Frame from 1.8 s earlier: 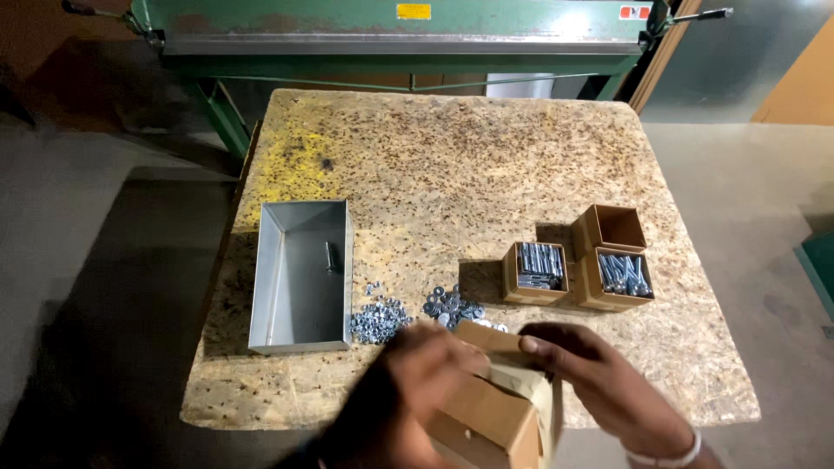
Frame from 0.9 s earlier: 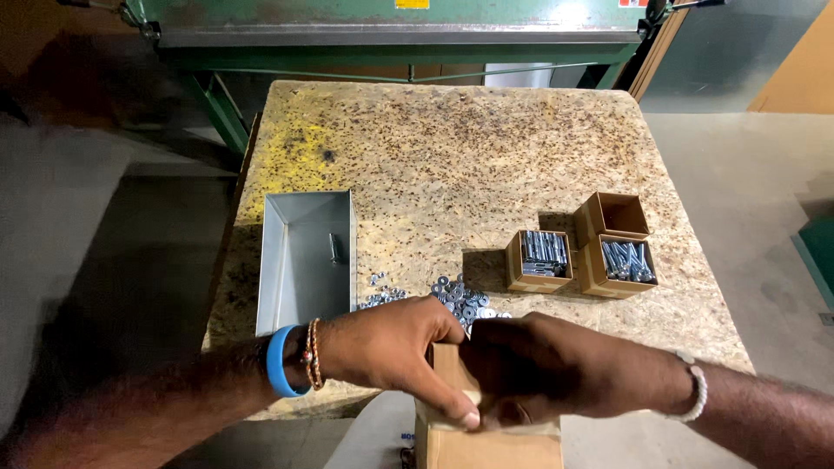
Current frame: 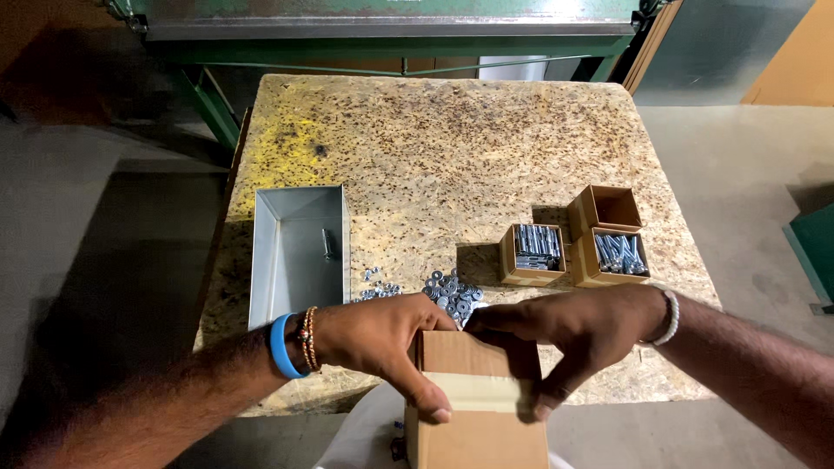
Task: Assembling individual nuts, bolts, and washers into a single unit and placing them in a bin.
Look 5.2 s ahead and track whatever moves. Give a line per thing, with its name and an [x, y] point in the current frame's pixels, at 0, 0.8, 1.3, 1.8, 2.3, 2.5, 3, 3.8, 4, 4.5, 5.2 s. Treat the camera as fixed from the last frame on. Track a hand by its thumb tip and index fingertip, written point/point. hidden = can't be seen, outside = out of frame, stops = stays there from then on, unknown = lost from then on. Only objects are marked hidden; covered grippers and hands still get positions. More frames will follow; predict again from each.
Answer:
taped empty cardboard box: [478, 401] [464, 399] [449, 398] [442, 411] [438, 410] [435, 407] [437, 385] [480, 374] [488, 378] [504, 370] [507, 266]
left hand: [439, 420]/[452, 393] [406, 410]/[439, 379] [462, 392]/[441, 353] [467, 388]/[436, 368] [459, 388]/[432, 367] [455, 382]/[430, 362] [451, 357]/[422, 339] [498, 321]/[498, 322] [512, 323]/[501, 323] [484, 380]/[501, 331] [483, 325]/[467, 263]
right hand: [542, 410]/[467, 330] [551, 418]/[474, 359] [505, 417]/[475, 385] [475, 428]/[463, 389] [496, 433]/[468, 392] [496, 431]/[467, 383] [516, 415]/[464, 361] [527, 321]/[481, 296] [538, 351]/[502, 276] [549, 357]/[512, 278] [525, 278]/[499, 238]

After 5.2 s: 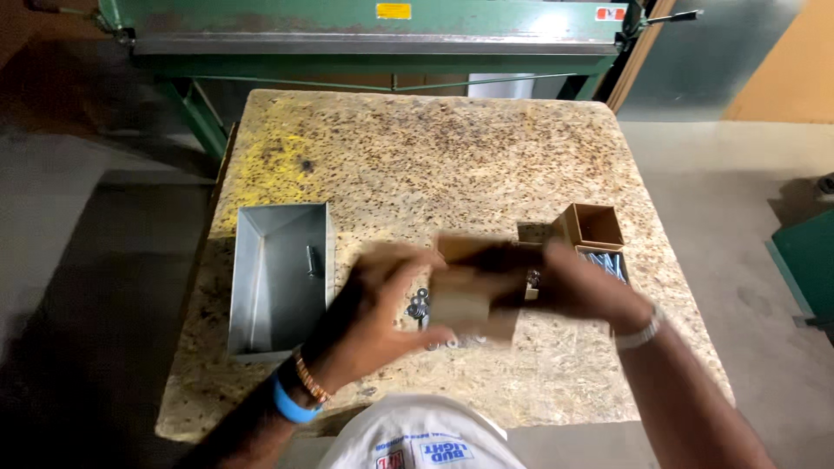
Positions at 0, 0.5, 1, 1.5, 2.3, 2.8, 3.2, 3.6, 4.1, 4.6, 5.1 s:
taped empty cardboard box: [478, 289] [530, 198] [519, 219] [510, 220] [508, 227] stops
steel bolt: hidden hidden hidden hidden hidden hidden hidden [604, 279] [615, 275] [647, 307] [568, 334]
left hand: [454, 350]/[439, 286] [370, 337]/[358, 327] [384, 351]/[379, 347] [395, 375]/[392, 373] [383, 365]/[379, 375] [372, 371]/[369, 377] [366, 370]/[361, 379] [428, 351]/[418, 353] [500, 292]/[493, 275] [497, 285]/[489, 274] [493, 272]/[493, 265]
right hand: [498, 300]/[473, 259] [537, 221]/[530, 190] [521, 226]/[512, 226] [489, 247]/[495, 243] unknown

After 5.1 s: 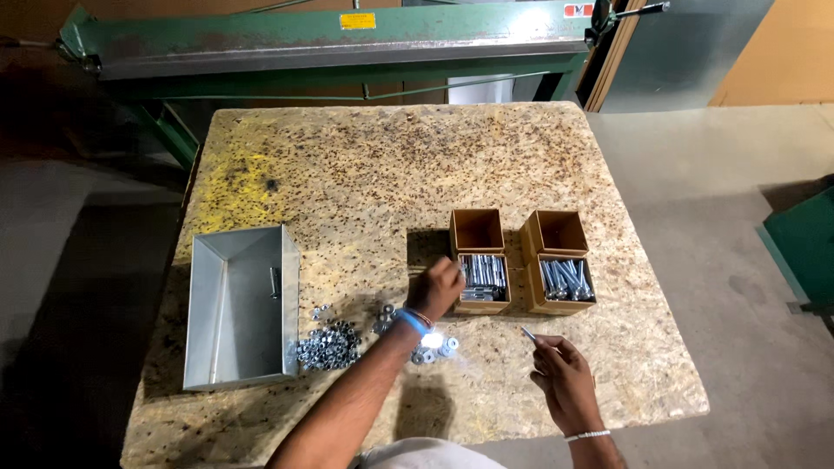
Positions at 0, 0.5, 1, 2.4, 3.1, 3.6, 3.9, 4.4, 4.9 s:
steel bolt: [534, 339] [461, 369] [419, 395] [436, 369] [424, 369] [425, 369] [422, 376] stops
metal sleeve: [460, 270] [402, 355] [408, 397] [439, 371] hidden hidden hidden hidden hidden
flat steel washer: hidden hidden hidden [392, 352] [409, 368] [418, 367] [416, 373] stops
steel hex nut: hidden hidden hidden hidden hidden hidden hidden [352, 345] [408, 376]
left hand: [461, 278]/[461, 271] [385, 351]/[400, 344] [413, 401]/[416, 381] [395, 355]/[393, 353] [410, 369]/[412, 363] [412, 382]/[420, 366] [373, 370]/[375, 354] [360, 355]/[358, 350] [412, 379]/[411, 367]
right hand: [541, 343]/[538, 342] [456, 369]/[457, 372] [427, 390]/[419, 379] [427, 365]/[430, 365] [419, 369]/[420, 369] [425, 363]/[418, 361] [422, 371]/[415, 367] stops

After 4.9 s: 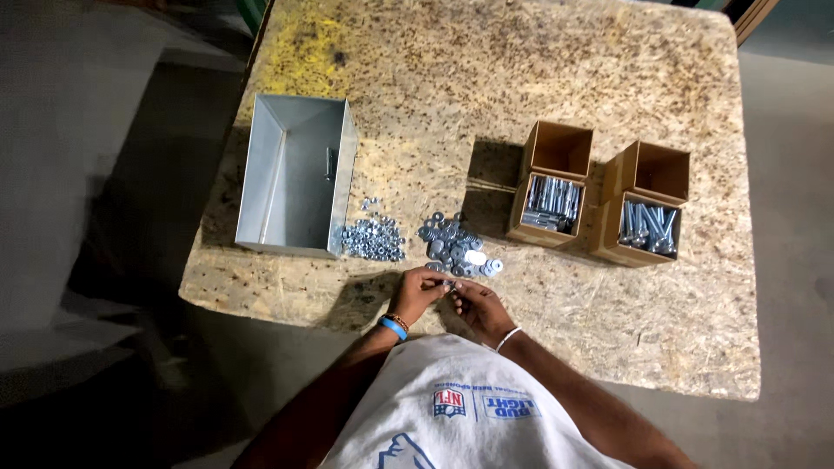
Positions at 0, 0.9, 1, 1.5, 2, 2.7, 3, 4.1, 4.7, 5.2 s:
steel bolt: [457, 288] [455, 291] [456, 291] [457, 290] [456, 286] [457, 284] [466, 254] [470, 249] stops
flat steel washer: [452, 285] [449, 289] [451, 289] [453, 288] [453, 286] [451, 282] [454, 252] [458, 247] stops
steel hex nut: [446, 284] [444, 288] [446, 288] [446, 286] [448, 285] [448, 282] [449, 250] [453, 246] stops
left hand: [449, 288]/[450, 277] [447, 290]/[449, 278] [448, 289]/[450, 279] [446, 288]/[448, 278] [449, 288]/[448, 276] [446, 282]/[448, 273] [448, 248]/[448, 240] [453, 243]/[453, 235] stops
right hand: [455, 286]/[450, 283] [452, 288]/[452, 289] [453, 288]/[453, 290] [456, 287]/[455, 288] [454, 287]/[453, 287] [456, 279]/[455, 283] [453, 254]/[456, 250] [452, 250]/[457, 242] stops

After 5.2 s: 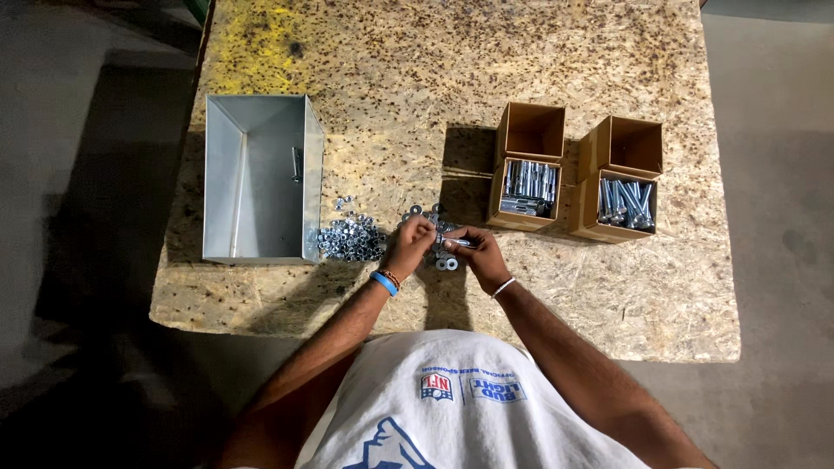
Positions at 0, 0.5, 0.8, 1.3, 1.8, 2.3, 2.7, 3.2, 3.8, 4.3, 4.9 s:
steel bolt: [455, 241] [448, 242] [448, 239] [441, 241] [361, 209] [288, 209] hidden hidden hidden hidden hidden
metal sleeve: [460, 242] [453, 242] [455, 241] [447, 241] [366, 209] [290, 210] hidden hidden hidden hidden hidden
flat steel washer: [440, 240] [440, 241] [436, 238] [433, 241] [346, 207] hidden hidden hidden hidden hidden hidden
steel hex nut: [435, 238] [436, 241] [431, 238] [427, 241] [341, 208] hidden hidden hidden hidden hidden hidden
steel bolt: hidden hidden hidden hidden hidden hidden hidden hidden [639, 215] [611, 207] [493, 258]
metal sleeve: hidden hidden hidden hidden hidden hidden hidden hidden hidden [517, 175] [455, 211]
left hand: [434, 237]/[437, 233] [436, 243]/[438, 240] [428, 236]/[430, 236] [426, 237]/[427, 245] [359, 212]/[350, 206] [288, 214]/[285, 203] [314, 198]/[318, 193] [456, 215]/[453, 204] [521, 201]/[519, 191] [515, 178]/[527, 171] [436, 252]/[438, 247]
right hand: [437, 244]/[441, 235] [445, 238]/[448, 246] [439, 238]/[441, 240] [437, 238]/[439, 243] [456, 223]/[454, 215] [579, 188]/[581, 186] [607, 210]/[628, 209] [619, 216]/[626, 213] [627, 215]/[646, 225] [631, 208]/[619, 208] [497, 255]/[497, 261]

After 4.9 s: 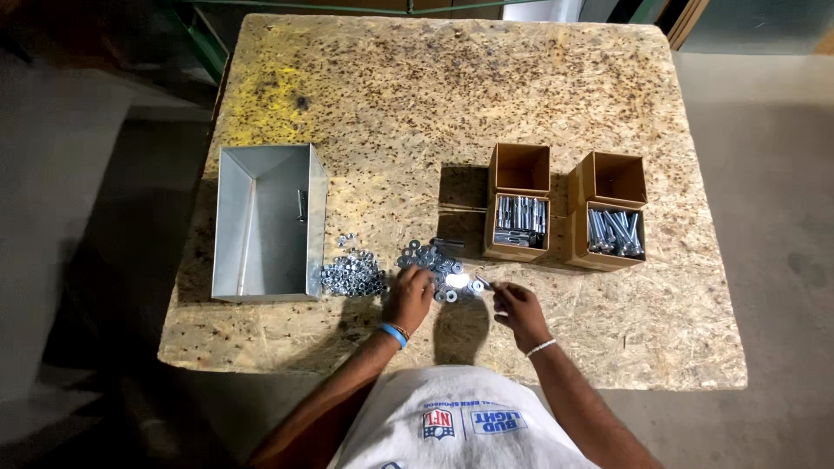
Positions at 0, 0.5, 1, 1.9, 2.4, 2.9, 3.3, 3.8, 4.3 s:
steel bolt: [487, 287] [488, 287] [479, 284] [472, 297] [464, 301] [445, 293] [446, 291] [454, 286] [454, 279]
metal sleeve: [448, 242] [453, 244] [447, 269] [475, 299] [466, 304] hidden hidden hidden [460, 280]
flat steel washer: hidden hidden hidden [417, 294] [418, 291] [435, 288] [440, 286] [451, 283] [449, 278]
steel hex nut: hidden hidden hidden hidden hidden hidden hidden [368, 276] [440, 276]
left hand: [431, 282]/[433, 277] [446, 245]/[446, 239] [452, 268]/[448, 265] [419, 306]/[416, 294] [419, 290]/[420, 288] [432, 293]/[432, 290] [436, 294]/[438, 289] [384, 289]/[375, 284] [439, 283]/[437, 269]
right hand: [490, 283]/[491, 289] [489, 290]/[486, 290] [483, 287]/[481, 286] [469, 298]/[467, 296] [461, 299]/[460, 300] [445, 289]/[443, 290] [444, 290]/[442, 292] [454, 286]/[451, 287] [457, 281]/[454, 282]

